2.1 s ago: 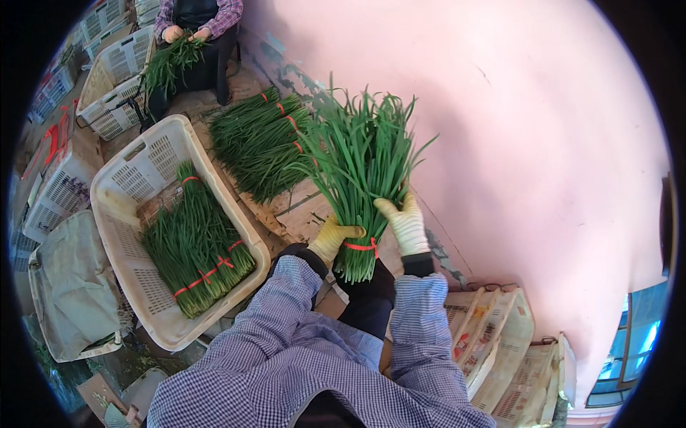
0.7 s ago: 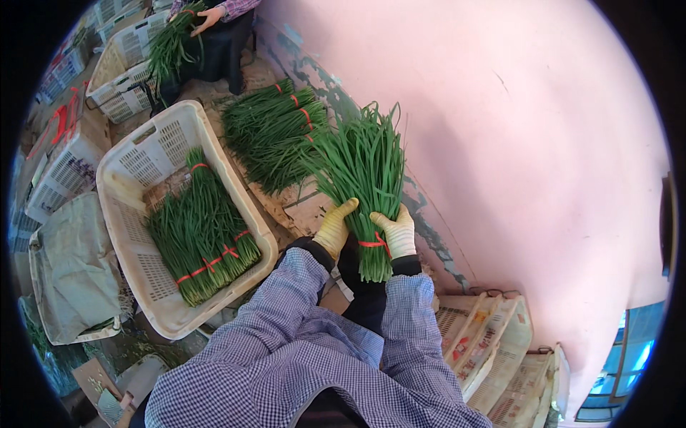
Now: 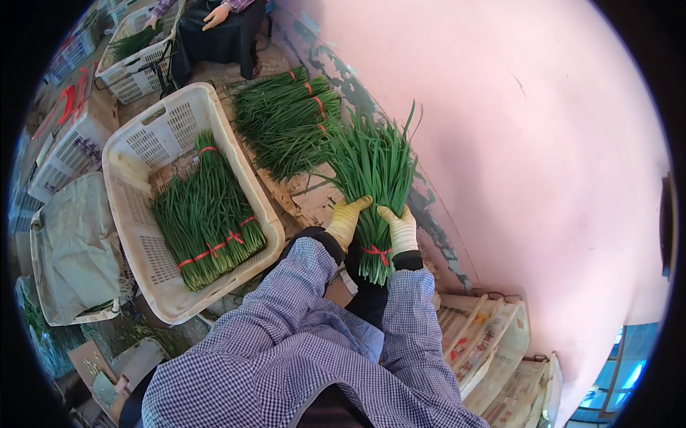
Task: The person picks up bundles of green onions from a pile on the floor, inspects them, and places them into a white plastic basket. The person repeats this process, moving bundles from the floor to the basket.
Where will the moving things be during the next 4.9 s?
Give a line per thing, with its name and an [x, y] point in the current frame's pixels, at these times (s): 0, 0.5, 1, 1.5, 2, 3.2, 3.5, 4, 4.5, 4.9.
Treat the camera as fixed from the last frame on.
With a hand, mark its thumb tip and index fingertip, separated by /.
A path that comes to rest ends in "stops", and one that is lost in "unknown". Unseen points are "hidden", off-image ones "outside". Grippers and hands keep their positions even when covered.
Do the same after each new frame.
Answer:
left hand: [368, 197]/[366, 192] [371, 199]/[371, 193] [379, 207]/[379, 198] [382, 209]/[383, 202] [383, 209]/[383, 201] [371, 198]/[370, 194] [364, 193]/[365, 191] [370, 192]/[372, 182] [363, 194]/[364, 188] [363, 193]/[363, 186]
right hand: [379, 209]/[387, 198] [398, 201]/[413, 188] [389, 168]/[394, 140] [389, 174]/[387, 136] [398, 169]/[392, 143] [441, 190]/[445, 178] [388, 223]/[393, 209] [389, 210]/[393, 198] [378, 213]/[386, 197] [375, 214]/[385, 198]

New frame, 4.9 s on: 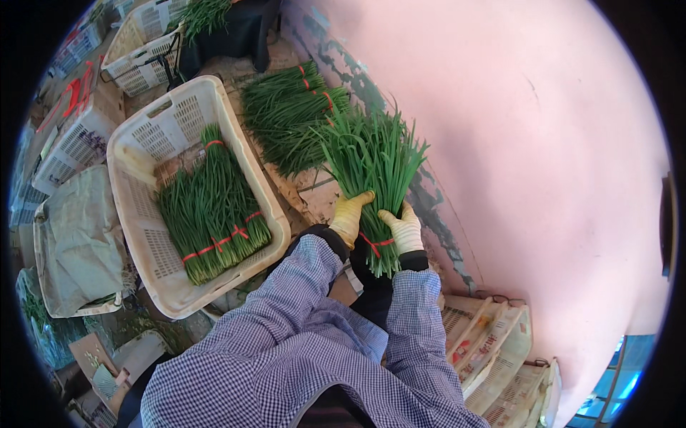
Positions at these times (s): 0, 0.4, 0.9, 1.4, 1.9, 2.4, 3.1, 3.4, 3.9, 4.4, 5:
right hand: [383, 213]/[393, 197] [400, 201]/[425, 185] [389, 183]/[400, 176] [399, 188]/[419, 172] [413, 157]/[415, 153] [435, 150]/[435, 143] [384, 220]/[392, 202] [379, 224]/[401, 200] [380, 198]/[399, 184] [393, 191]/[398, 183] [399, 195]/[417, 185]

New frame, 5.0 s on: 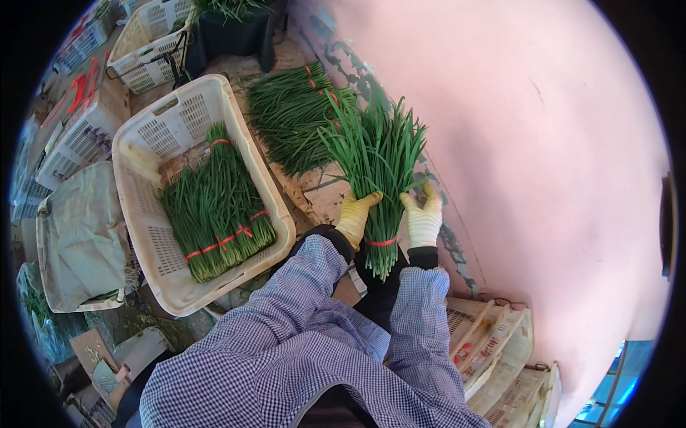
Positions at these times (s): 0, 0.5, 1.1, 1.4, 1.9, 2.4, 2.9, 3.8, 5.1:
green onion bundle with red band: [381, 185] [384, 183] [383, 181] [382, 182] [381, 183] [383, 186] [385, 183] [396, 186] [389, 192]
right hand: [406, 196]/[424, 186] [397, 196]/[397, 191] [392, 193]/[398, 183] [398, 195]/[396, 190] [419, 189]/[419, 186] [416, 189]/[423, 175] [435, 174]/[438, 171] [395, 220]/[411, 198] [394, 203]/[403, 191]

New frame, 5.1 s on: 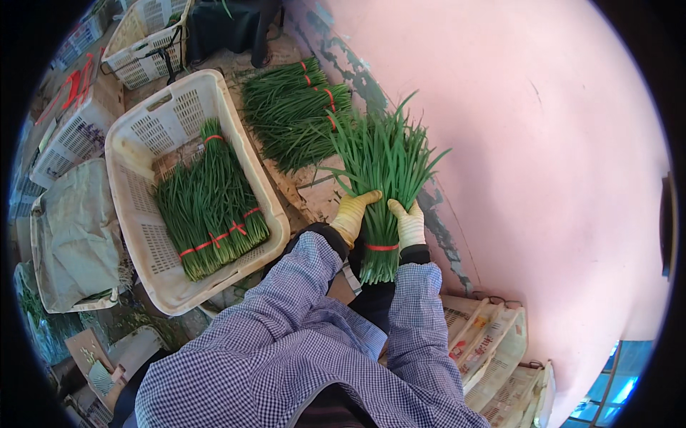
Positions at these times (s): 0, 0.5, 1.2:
right hand: [389, 201]/[398, 189] [388, 200]/[398, 187] [378, 196]/[383, 184]

